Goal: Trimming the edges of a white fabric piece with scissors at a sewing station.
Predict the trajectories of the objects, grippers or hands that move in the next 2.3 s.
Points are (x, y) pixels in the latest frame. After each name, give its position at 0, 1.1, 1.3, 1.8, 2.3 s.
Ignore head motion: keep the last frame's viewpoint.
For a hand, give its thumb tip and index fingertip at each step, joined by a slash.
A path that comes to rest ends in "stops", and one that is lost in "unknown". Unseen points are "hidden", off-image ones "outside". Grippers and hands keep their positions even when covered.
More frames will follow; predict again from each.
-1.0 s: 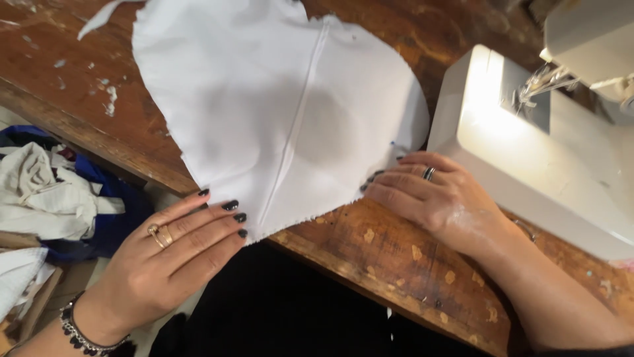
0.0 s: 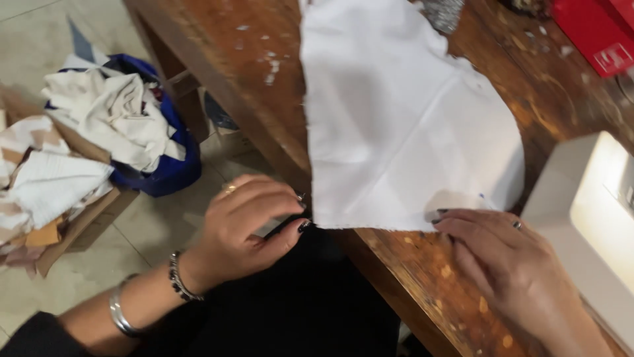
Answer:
white fabric piece: (406, 124) (384, 125) (387, 124) (385, 116) (383, 116)
left hand: (301, 219)/(303, 211) (318, 230)/(323, 228) (315, 229)/(321, 227) (319, 217)/(324, 221) (312, 223)/(316, 227)
right hand: (448, 247)/(438, 225) (381, 223)/(377, 213) (384, 225)/(380, 215) (382, 235)/(381, 220) (385, 232)/(384, 217)

